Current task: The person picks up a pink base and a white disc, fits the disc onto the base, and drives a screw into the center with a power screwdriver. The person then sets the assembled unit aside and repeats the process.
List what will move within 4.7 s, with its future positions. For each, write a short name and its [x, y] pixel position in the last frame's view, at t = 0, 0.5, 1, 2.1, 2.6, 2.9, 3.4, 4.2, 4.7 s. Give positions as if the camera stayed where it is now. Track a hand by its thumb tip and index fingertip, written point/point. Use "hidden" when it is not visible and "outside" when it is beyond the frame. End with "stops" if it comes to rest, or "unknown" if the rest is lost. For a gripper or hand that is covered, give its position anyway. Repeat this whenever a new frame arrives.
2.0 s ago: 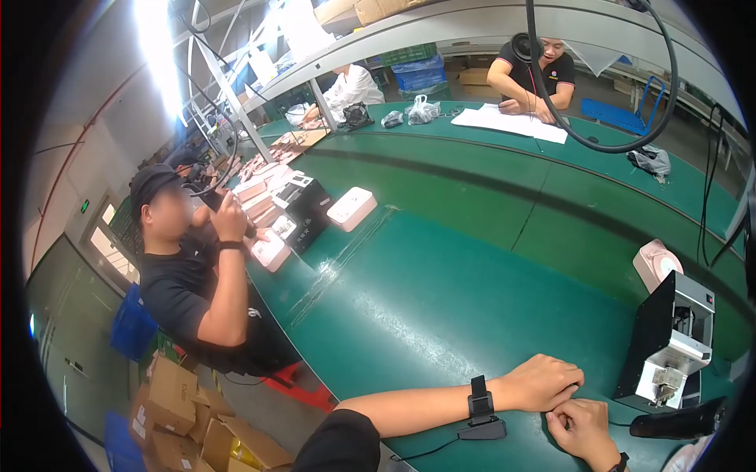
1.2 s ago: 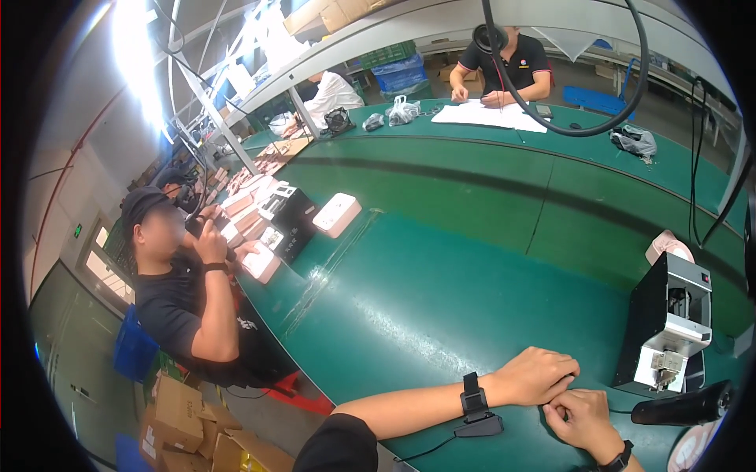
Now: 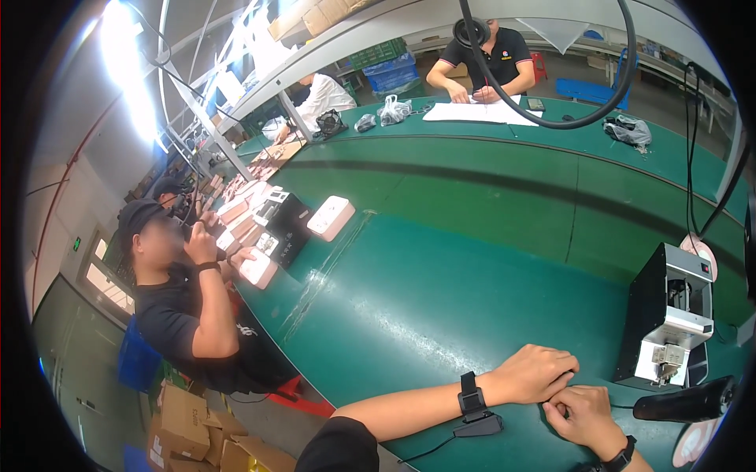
pink rectangular base: [257, 268] [257, 268] [257, 268] [257, 268] [257, 268] [420, 270] [483, 307] [556, 403] [559, 403]
pink-rimmed white disc: hidden hidden hidden hidden hidden hidden hidden [676, 449] [577, 440]
left hand: [569, 374]/[569, 370] [570, 374]/[570, 369] [570, 373]/[571, 368] [571, 360]/[572, 356] [478, 308]/[472, 286] [418, 279]/[400, 258] [478, 321]/[465, 307] [526, 436]/[545, 389] [529, 436]/[557, 370]
right hand: [547, 408]/[558, 411] [547, 406]/[559, 410] [548, 406]/[559, 410] [553, 396]/[562, 399] [647, 461]/[663, 456] unknown

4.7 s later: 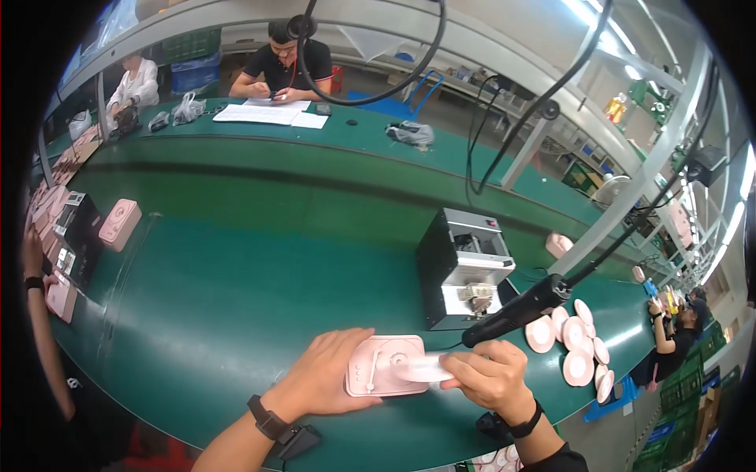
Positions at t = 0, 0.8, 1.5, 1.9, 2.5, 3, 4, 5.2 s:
black power screwdriver: [517, 312] [517, 312] [517, 312] [523, 320] [581, 263] [551, 251] [533, 309] [414, 249]
pink rectangular base: [386, 366] [367, 368] [368, 366] [368, 368] [390, 372] [433, 364] [422, 368] [392, 354]
pink-rimmed white disc: [425, 369] [394, 348] [396, 350] [391, 355] [406, 364] [442, 358] [431, 359] [390, 354]
left hand: [376, 402]/[369, 333] [363, 407]/[357, 333] [360, 403]/[356, 330] [360, 402]/[355, 335] [384, 401]/[378, 342] [427, 393]/[421, 339] [422, 396]/[419, 343] [397, 388]/[396, 321]
right hand: [445, 376]/[448, 361] [418, 396]/[408, 378] [423, 397]/[427, 371] [484, 341]/[515, 315] [548, 270]/[546, 255] [518, 273]/[518, 270] [496, 339]/[492, 309] [463, 300]/[463, 276]

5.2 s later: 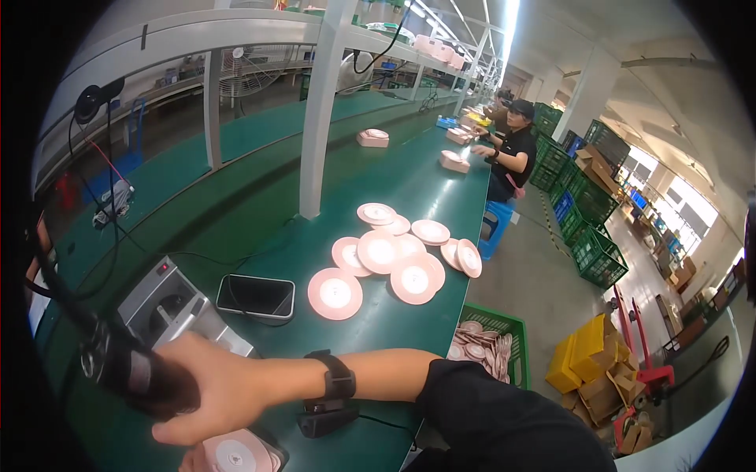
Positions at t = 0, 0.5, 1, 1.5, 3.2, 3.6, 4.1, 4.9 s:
black power screwdriver: [139, 372] [142, 381] [157, 373] [161, 349] [224, 384] stops
pink rectangular base: [236, 455] [238, 453] [231, 453] [202, 255] stops
pink-rimmed white disc: [236, 455] [236, 456] [229, 457] [117, 343] stops
pink-rimmed white disc: [469, 257] [469, 257] [469, 257] [469, 257] hidden hidden hidden [456, 243]
left hand: outside/[200, 441] outside/[203, 445] outside/[198, 450] [148, 462]/[132, 457] [172, 466]/[149, 450] [172, 465]/[149, 449] [174, 466]/[151, 449] [178, 465]/[152, 450]
right hand: [173, 431]/[158, 395] [169, 427]/[172, 400] [165, 422]/[148, 375] [153, 406]/[135, 339] [371, 197]/[390, 168] [438, 240]/[463, 230] [428, 245]/[440, 233] [453, 235]/[455, 226]

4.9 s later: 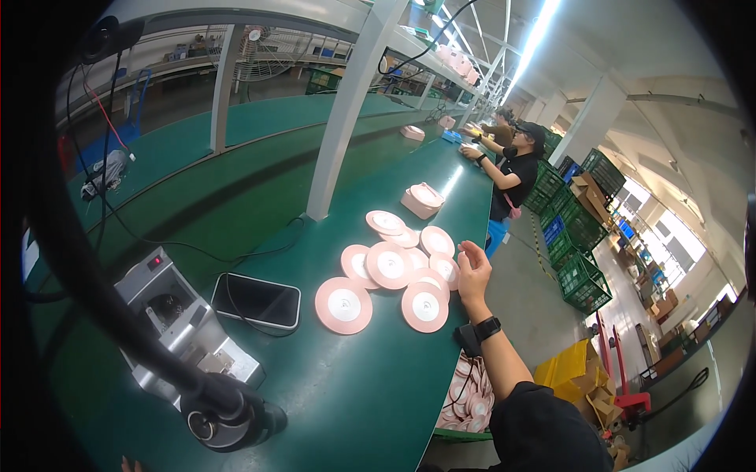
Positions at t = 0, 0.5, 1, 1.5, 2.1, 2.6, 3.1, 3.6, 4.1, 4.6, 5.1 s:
pink-rimmed white disc: [465, 262] [470, 268] [471, 278] [471, 281] [406, 388] [275, 469] [271, 469] [254, 457] [226, 442] [220, 453] [207, 448]
right hand: [461, 253]/[463, 244] [476, 253]/[472, 247] [482, 262]/[477, 254] [484, 266]/[480, 256] [437, 462]/[401, 423] outside outside outside/[250, 465] [244, 456]/[235, 453] [240, 465]/[233, 461] [228, 457]/[212, 443]

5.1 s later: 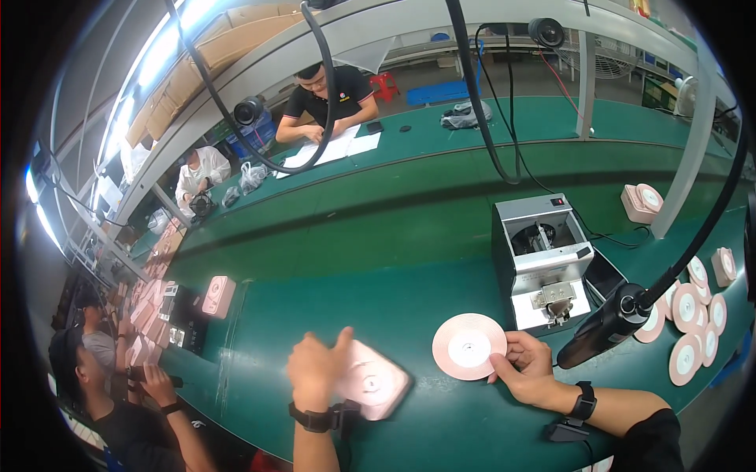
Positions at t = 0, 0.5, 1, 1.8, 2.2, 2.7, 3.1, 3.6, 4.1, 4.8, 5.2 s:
black power screwdriver: [605, 327] [605, 327] [605, 327] [605, 327] [605, 327] [604, 323] [669, 256] [614, 265] [569, 362] [580, 355] [590, 338]
pink rectangular base: [370, 380] [438, 395] [449, 375] [438, 378] [443, 377] [434, 387] [455, 391] [470, 389] [471, 390] [478, 392] [480, 392]
pink-rimmed white disc: [469, 346] [474, 365] [462, 374] [460, 373] [460, 371] [462, 372] [465, 373] [483, 381] [490, 383] [490, 384] [489, 372]
left hand: [347, 338]/[312, 347] [419, 373]/[403, 357] [422, 368]/[423, 361] [418, 368]/[418, 358] [419, 365]/[416, 354] [429, 373]/[422, 344] [464, 411]/[452, 360] [473, 424]/[470, 370] [480, 420]/[476, 370] [479, 423]/[479, 370] [475, 425]/[478, 371]
right hand: [491, 359]/[488, 343] [503, 364]/[502, 340] [485, 379]/[482, 355] [474, 403]/[471, 358] [472, 406]/[469, 357] [589, 344]/[615, 301] [656, 261]/[639, 229] [580, 306]/[579, 281] [509, 419]/[525, 358] [472, 424]/[489, 374] [471, 414]/[485, 373]

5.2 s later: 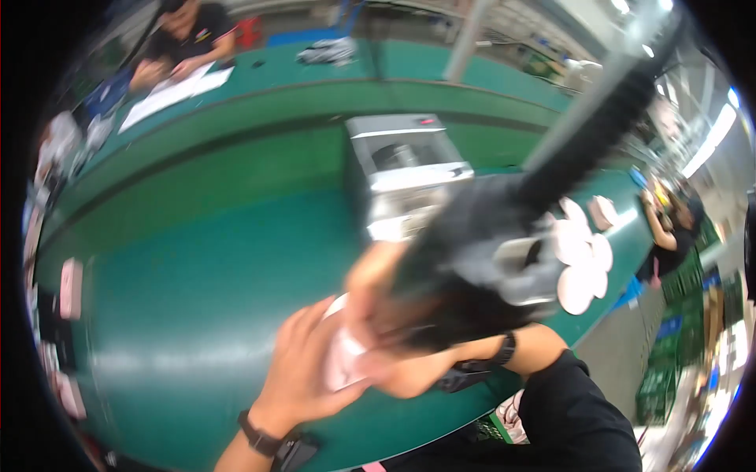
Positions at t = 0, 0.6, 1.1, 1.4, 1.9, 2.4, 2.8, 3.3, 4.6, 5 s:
black power screwdriver: [472, 265] [337, 202] [443, 236] [470, 271] [470, 271] [470, 271] [470, 271] [470, 271] [465, 252] [427, 222]
pink rectangular base: [346, 350] [278, 319] [237, 170] stops
pink-rimmed white disc: [348, 324] [286, 313] [249, 157] [249, 157] [249, 157] [249, 157] [249, 157] [249, 157] hidden hidden
pink base with fitted disc: [602, 212] [602, 212] [602, 212] [602, 212] [586, 205] [580, 211] [583, 209] [585, 210] hidden [354, 365]
left hand: [354, 388]/[336, 326] [275, 338]/[250, 287] [234, 309]/[209, 278] [220, 306]/[198, 277] [221, 310]/[199, 281] [222, 306]/[201, 280] [235, 309]/[213, 286] [242, 301]/[218, 280] [336, 380]/[326, 334] [352, 396]/[341, 342]
right hand: [347, 384]/[346, 328] [331, 275]/[344, 235] [463, 245]/[451, 186] [574, 179]/[588, 174] [570, 195]/[596, 210] [577, 202]/[595, 209] [574, 201]/[595, 204] [577, 207]/[597, 207] [391, 345]/[425, 325] [399, 237]/[460, 204]

